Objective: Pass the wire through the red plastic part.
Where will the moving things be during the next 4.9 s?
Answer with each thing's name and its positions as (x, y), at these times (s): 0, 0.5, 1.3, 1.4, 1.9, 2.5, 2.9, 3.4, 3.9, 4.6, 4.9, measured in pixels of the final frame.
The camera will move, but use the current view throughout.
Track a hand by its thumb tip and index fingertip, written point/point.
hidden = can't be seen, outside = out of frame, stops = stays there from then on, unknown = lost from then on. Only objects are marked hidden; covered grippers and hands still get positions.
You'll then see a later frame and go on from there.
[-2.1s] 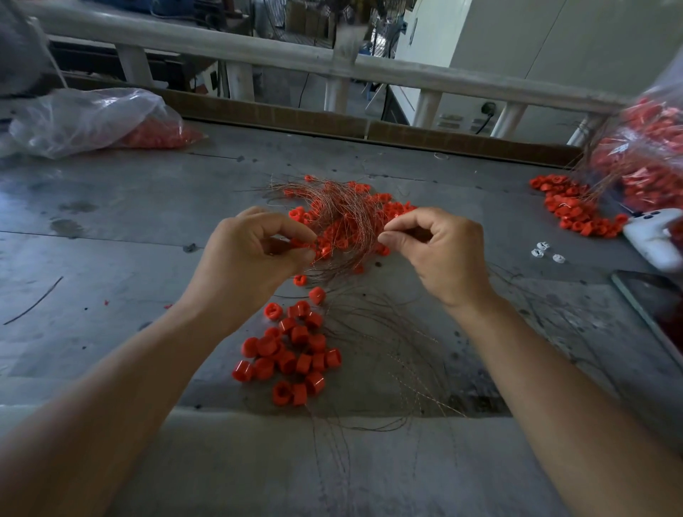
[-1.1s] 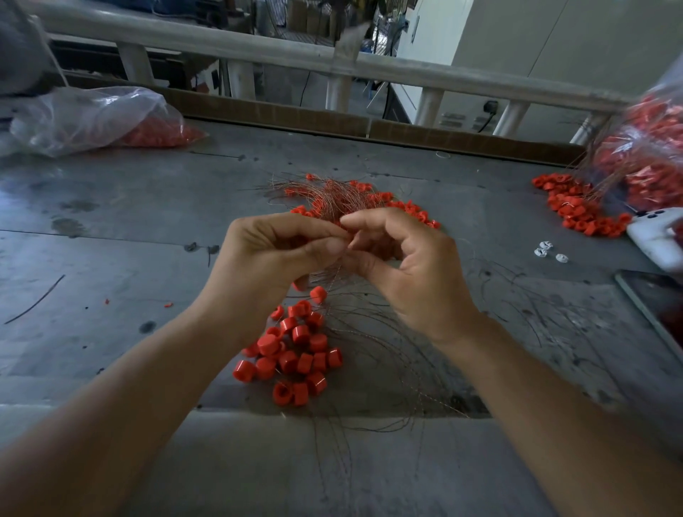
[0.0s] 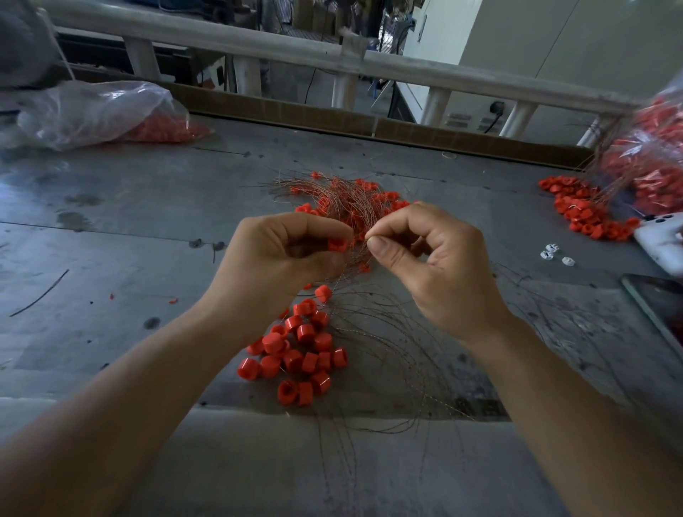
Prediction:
red plastic seal cap with wire: (337, 244) (339, 255) (344, 247) (344, 248) (345, 252) (350, 247) (349, 249) (346, 243) (353, 253) stops
left hand: (348, 265)/(356, 229) (353, 277)/(354, 245) (346, 270)/(366, 236) (347, 272)/(366, 237) (348, 274)/(366, 234) (337, 267)/(365, 231) (335, 266)/(365, 229) (333, 261)/(361, 230) (344, 270)/(368, 248) stops
right hand: (365, 237)/(363, 239) (366, 234)/(366, 237) (352, 253)/(352, 253) (350, 252)/(353, 255) (348, 253)/(355, 257) (350, 252)/(363, 254) (351, 252)/(362, 257) (366, 252)/(359, 240) (353, 281)/(367, 251) (426, 243)/(410, 229) (427, 246)/(421, 240)

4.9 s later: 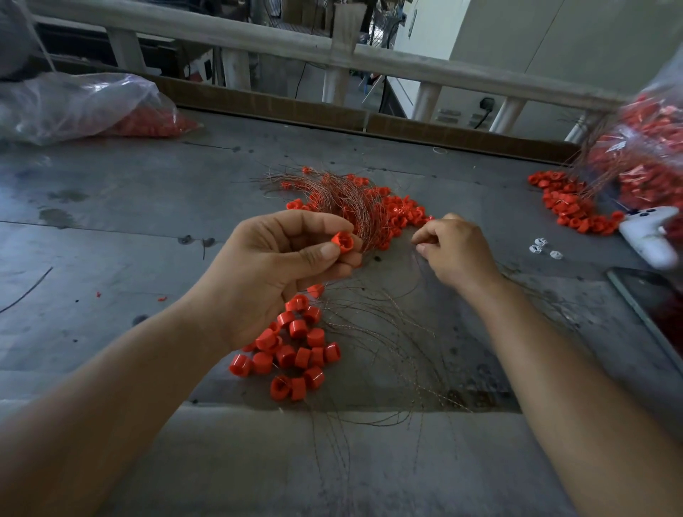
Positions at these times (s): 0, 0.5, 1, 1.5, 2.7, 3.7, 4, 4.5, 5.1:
red plastic seal cap with wire: (343, 242) (339, 244) (333, 243) (333, 248) (340, 253) (341, 254) (341, 259) (345, 276) (346, 274)
small red plastic insert: (424, 230) (387, 226) (358, 235) (340, 247) (344, 253) (345, 254) (344, 259) hidden hidden
left hand: (334, 257)/(358, 240) (331, 260)/(348, 238) (328, 258)/(352, 237) (331, 261)/(344, 239) (335, 266)/(358, 256) (337, 270)/(359, 248) (333, 274)/(357, 257) (341, 284)/(358, 249) (363, 289)/(366, 225)
right hand: (419, 240)/(413, 233) (390, 226)/(377, 215) (353, 247)/(346, 225) (331, 259)/(333, 233) (333, 258)/(339, 227) (335, 260)/(342, 241) (336, 267)/(338, 244) (330, 284)/(315, 257) (335, 280)/(330, 278)

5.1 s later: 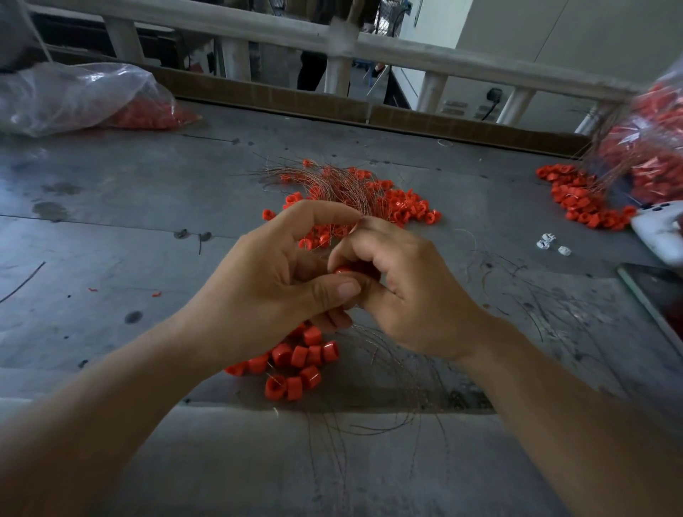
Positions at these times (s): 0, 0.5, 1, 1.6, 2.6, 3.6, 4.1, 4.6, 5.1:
red plastic seal cap with wire: (346, 272) (346, 259) (344, 270) (324, 238) (295, 300) stops
red plastic seal cap with wire: hidden hidden hidden hidden hidden hidden (292, 228) (312, 242) (317, 243)
left hand: (361, 288)/(366, 220) (357, 271)/(350, 203) (339, 265)/(357, 217) (320, 228)/(341, 204) (297, 280)/(309, 274) (296, 220)/(307, 205) (287, 227)/(288, 219) (316, 256)/(327, 236) (321, 256)/(332, 234)
right hand: (334, 278)/(329, 275) (330, 271)/(324, 238) (328, 283)/(325, 247) (325, 272)/(318, 230) (350, 284)/(349, 278) (356, 258)/(366, 265) (378, 235)/(387, 247) (382, 242)/(369, 215) (383, 223)/(379, 214)

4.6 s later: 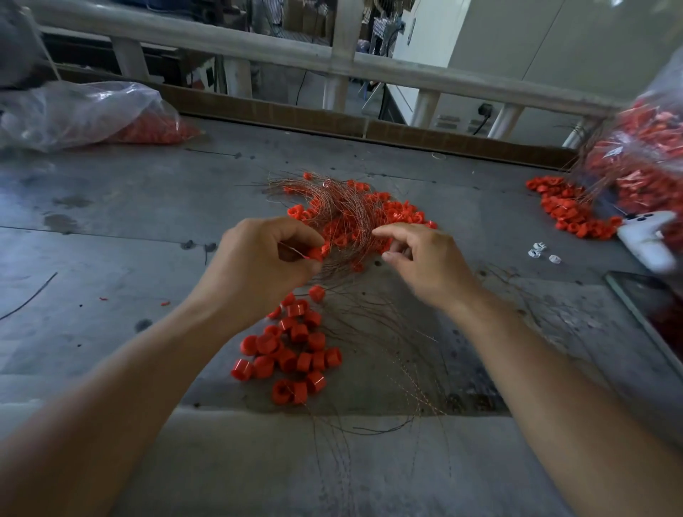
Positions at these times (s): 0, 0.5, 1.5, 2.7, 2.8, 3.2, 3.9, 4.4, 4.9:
red plastic seal cap with wire: (317, 253) (321, 253) (337, 282) (332, 250) (336, 251) (335, 250) (342, 242) (339, 243) (350, 256)
left hand: (320, 266)/(332, 247) (326, 266)/(337, 245) (345, 292)/(366, 270) (330, 277)/(350, 246) (331, 278)/(351, 247) (339, 282)/(349, 249) (324, 261)/(353, 232) (324, 262)/(352, 236) (340, 273)/(364, 251)
right hand: (382, 252)/(370, 226) (384, 234)/(380, 225) (352, 267)/(348, 255) (380, 227)/(381, 228) (367, 234)/(371, 236) (354, 251)/(357, 254) (360, 244)/(361, 249) (361, 251)/(357, 250) (339, 280)/(340, 275)

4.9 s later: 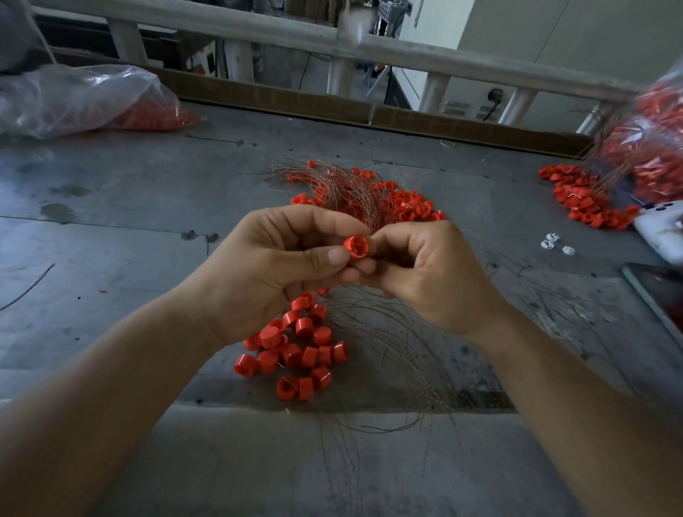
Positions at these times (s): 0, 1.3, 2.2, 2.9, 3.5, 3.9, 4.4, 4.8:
red plastic seal cap with wire: (356, 246) (347, 236) (344, 240) (340, 246) (342, 253) (341, 263) (342, 261) (349, 273)
small red plastic insert: hidden (439, 206) (381, 226) (347, 246) (345, 253) (343, 263) (345, 261) hidden
left hand: (345, 264)/(371, 241) (336, 254)/(363, 233) (333, 258)/(359, 237) (335, 260)/(357, 239) (337, 267)/(355, 251) (339, 276)/(352, 256) (340, 276)/(361, 254) (339, 290)/(360, 258)
right hand: (344, 271)/(346, 266) (441, 189)/(432, 200) (367, 234)/(366, 212) (341, 258)/(339, 219) (337, 263)/(340, 228) (337, 274)/(340, 254) (339, 268)/(339, 244) (338, 286)/(322, 240)

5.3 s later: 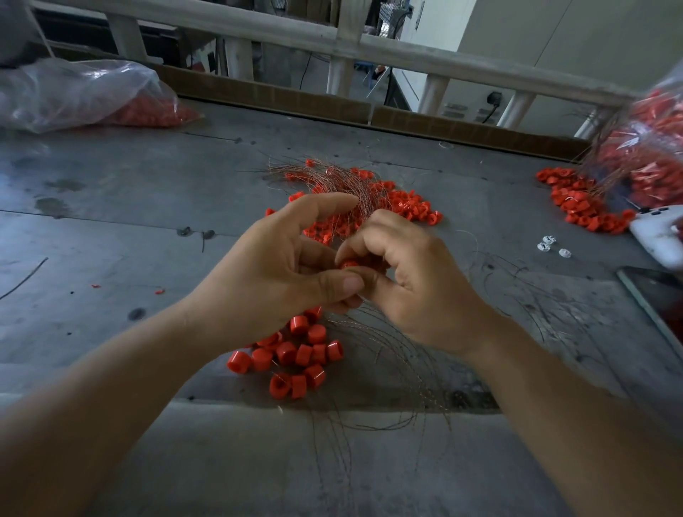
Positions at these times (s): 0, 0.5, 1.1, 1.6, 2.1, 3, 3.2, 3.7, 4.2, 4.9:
red plastic seal cap with wire: (349, 264) (346, 259) (344, 254) (311, 228) (296, 299) (292, 285) (292, 285) (292, 285) (292, 285) hidden
red plastic seal cap with wire: hidden hidden hidden hidden hidden hidden hidden (297, 197) (308, 194) (326, 235)
left hand: (366, 290)/(368, 203) (371, 291)/(362, 204) (339, 260)/(351, 210) (321, 245)/(337, 200) (302, 280)/(307, 262) (271, 237)/(281, 228) (264, 213)/(272, 200) (290, 199)/(292, 193) (311, 207)/(310, 189) (340, 245)/(345, 225)
right hand: (338, 269)/(334, 264) (331, 264)/(328, 255) (343, 248)/(331, 214) (347, 248)/(338, 243) (345, 282)/(345, 283) (368, 250)/(375, 261) (377, 246)/(384, 258) (389, 236)/(395, 249) (388, 239)/(388, 235) (399, 208)/(394, 197)

